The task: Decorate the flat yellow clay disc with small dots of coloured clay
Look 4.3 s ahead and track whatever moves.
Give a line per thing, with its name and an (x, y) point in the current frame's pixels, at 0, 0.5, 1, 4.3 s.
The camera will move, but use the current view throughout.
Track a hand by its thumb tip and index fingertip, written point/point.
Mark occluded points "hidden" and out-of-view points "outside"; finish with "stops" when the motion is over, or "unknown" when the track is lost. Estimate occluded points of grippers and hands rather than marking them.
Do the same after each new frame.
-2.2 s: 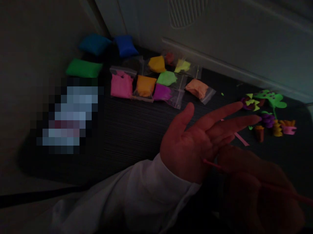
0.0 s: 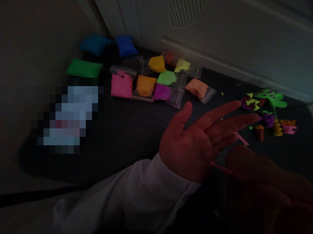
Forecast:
thin pink clay sculpting tool: hidden (270, 185) hidden (278, 182)
left hand: (186, 105)/(239, 103) (192, 103)/(246, 103) (194, 103)/(245, 104) (191, 103)/(241, 102)

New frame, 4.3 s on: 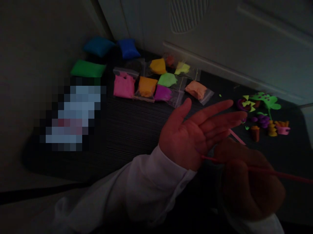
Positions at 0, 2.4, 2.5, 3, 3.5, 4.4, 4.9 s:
thin pink clay sculpting tool: (259, 170) hidden (252, 164) (254, 163) (245, 167) (232, 172) (229, 169)
left hand: (187, 103)/(232, 102) (198, 109)/(233, 113) (197, 109)/(232, 113) (197, 108)/(231, 113) (196, 107)/(230, 112) (212, 115)/(248, 129) (214, 116)/(251, 129)

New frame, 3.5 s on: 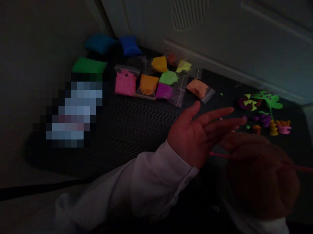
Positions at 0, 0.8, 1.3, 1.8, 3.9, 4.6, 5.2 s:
thin pink clay sculpting tool: (247, 164) (234, 169) (231, 167) (228, 166) (226, 166) (223, 156) (209, 152)
left hand: (198, 105)/(232, 110) (214, 113)/(250, 127) (217, 114)/(254, 127) (218, 114)/(254, 126) unknown

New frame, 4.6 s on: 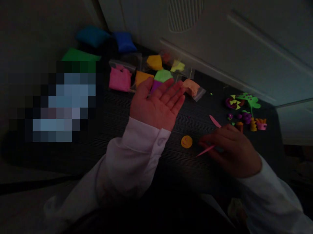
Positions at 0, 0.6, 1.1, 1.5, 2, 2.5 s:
thin pink clay sculpting tool: (212, 148) (200, 146) (201, 145) (228, 133) (213, 133) (212, 132)
left hand: (153, 79)/(174, 81) (159, 82)/(180, 84) (158, 83)/(181, 84) (159, 82)/(180, 83) (185, 95)/(188, 92) (193, 120)/(191, 119)
right hand: (205, 147)/(200, 142) (195, 147)/(191, 142) (197, 147)/(192, 140) (229, 142)/(221, 129) (216, 137)/(213, 132) (217, 137)/(214, 132)

